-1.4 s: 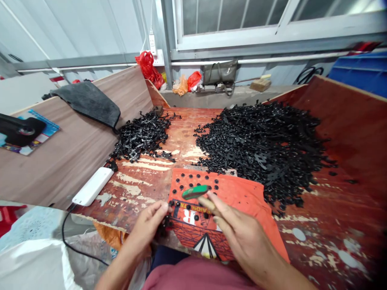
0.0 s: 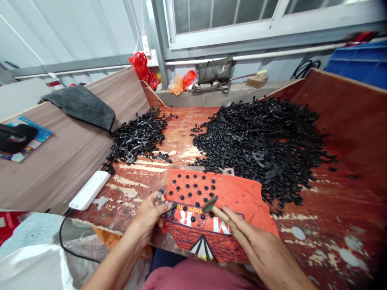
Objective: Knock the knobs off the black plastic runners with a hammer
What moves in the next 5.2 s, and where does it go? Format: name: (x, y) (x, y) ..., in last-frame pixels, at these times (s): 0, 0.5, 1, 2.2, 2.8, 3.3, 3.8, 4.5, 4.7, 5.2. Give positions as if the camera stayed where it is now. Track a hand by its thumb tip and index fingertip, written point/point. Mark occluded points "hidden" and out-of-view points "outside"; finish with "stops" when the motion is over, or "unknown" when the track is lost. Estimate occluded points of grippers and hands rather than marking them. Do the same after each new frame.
green-headed hammer with wooden handle: (226, 219) (190, 211) (195, 204) (190, 200) (186, 207) (238, 204) (242, 208) (234, 207) (232, 206) (205, 200)
black plastic runner with knobs: (164, 204) (165, 205) (165, 207) (172, 208) (178, 216) (162, 191) (163, 192) stops
left hand: (175, 202)/(163, 203) (173, 202)/(163, 202) (173, 202)/(164, 204) (181, 203)/(178, 196) (179, 221)/(180, 226) (163, 191)/(157, 201) (167, 190)/(159, 200) (169, 189)/(161, 200) (168, 190)/(163, 200) (169, 191)/(167, 200)
right hand: (236, 228)/(220, 206) (206, 220)/(189, 200) (203, 217)/(188, 195) (189, 211)/(191, 211) (187, 218)/(187, 223) (232, 212)/(226, 200) (238, 214)/(232, 204) (235, 214)/(226, 201) (233, 211)/(222, 194) (210, 205)/(196, 188)

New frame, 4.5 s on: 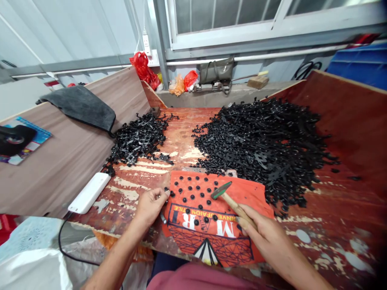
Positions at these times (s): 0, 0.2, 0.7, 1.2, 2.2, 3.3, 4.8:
green-headed hammer with wooden handle: (238, 210) (237, 209) (210, 204) (189, 197) (227, 194) (250, 214) (192, 183)
black plastic runner with knobs: (165, 198) (166, 197) (166, 197) (164, 200) (161, 176) (166, 167) (164, 166)
left hand: (171, 192)/(164, 203) (171, 193)/(166, 203) (172, 193)/(170, 203) (168, 194)/(170, 201) (168, 183)/(164, 178) (178, 176)/(167, 174) (174, 173)/(167, 173)
right hand: (240, 217)/(230, 204) (238, 215)/(226, 197) (215, 209)/(200, 192) (197, 202)/(186, 184) (231, 199)/(219, 181) (255, 222)/(244, 202) (197, 186)/(187, 171)

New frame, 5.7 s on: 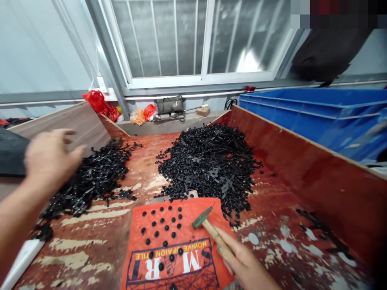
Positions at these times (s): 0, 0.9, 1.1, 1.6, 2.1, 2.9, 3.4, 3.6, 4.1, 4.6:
green-headed hammer with wooden handle: (216, 237) (214, 236) (213, 237) (210, 245) (209, 244) (174, 250) (168, 255) (171, 244) (204, 239) (203, 239)
black plastic runner with knobs: hidden (151, 184) (133, 252) (138, 278) (146, 260) (147, 259) (146, 264) (142, 259) (129, 233) (131, 230)
left hand: (107, 149)/(101, 139) (159, 187)/(160, 180) (136, 234)/(140, 238) (141, 259)/(137, 279) (146, 253)/(135, 276) (145, 259)/(141, 278) (145, 258)/(139, 280) (143, 253)/(141, 269) (137, 231)/(128, 231) (142, 227)/(131, 229)
right hand: (217, 239)/(207, 222) (215, 242)/(204, 224) (213, 244)/(204, 225) (211, 251)/(200, 229) (211, 250)/(200, 230) (185, 257)/(167, 239) (182, 258)/(164, 238) (182, 251)/(168, 227) (208, 244)/(197, 226) (207, 245)/(195, 226)

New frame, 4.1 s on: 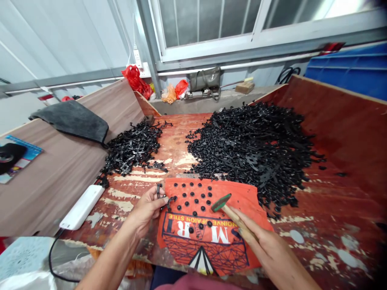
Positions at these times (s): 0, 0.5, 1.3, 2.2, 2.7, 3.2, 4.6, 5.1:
green-headed hammer with wooden handle: (236, 220) (235, 219) (190, 199) (233, 217) (235, 220) (199, 212) (200, 206) (189, 197)
left hand: (172, 197)/(163, 195) (175, 194)/(165, 194) (175, 195)/(165, 193) (177, 204)/(165, 197) (179, 206)/(168, 198) (178, 205)/(167, 198) (172, 202)/(166, 203) (167, 198)/(162, 203)
right hand: (241, 225)/(228, 206) (240, 226)/(227, 206) (198, 203)/(183, 187) (239, 224)/(225, 204) (241, 227)/(226, 207) (209, 220)/(195, 199) (209, 212)/(192, 194) (198, 203)/(186, 186)

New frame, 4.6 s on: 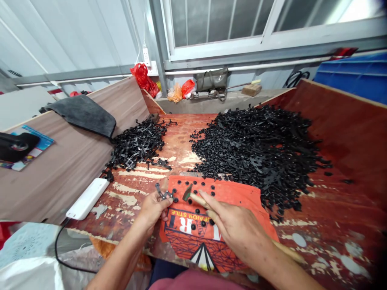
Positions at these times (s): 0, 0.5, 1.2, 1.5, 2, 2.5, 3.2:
green-headed hammer with wooden handle: (204, 203) (193, 194) (195, 201) (216, 195) (205, 201) (236, 195) (252, 209)
black plastic runner with knobs: (164, 195) (163, 192) (172, 200) (193, 197) (193, 213) (170, 183) (177, 180)
left hand: (176, 199)/(169, 199) (171, 194)/(166, 199) (183, 192)/(191, 191) (187, 218)/(184, 224) (192, 224)/(192, 201) (172, 183)/(168, 190) (178, 180)/(174, 184)
right hand: (213, 210)/(197, 191) (202, 201)/(190, 183) (193, 213)/(191, 211) (210, 205)/(212, 212) (203, 216)/(205, 220) (234, 204)/(225, 191) (254, 217)/(246, 208)

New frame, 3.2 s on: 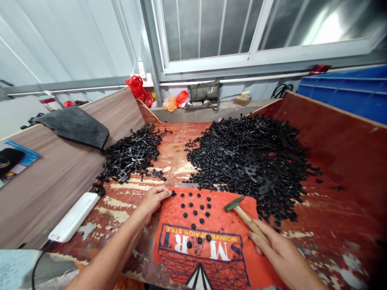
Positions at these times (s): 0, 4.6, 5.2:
green-headed hammer with wooden handle: (249, 222) hidden (239, 219)
black plastic runner with knobs: hidden (167, 200) (163, 210)
left hand: (173, 193)/(169, 197) (165, 190)/(176, 190) (180, 212)/(176, 211)

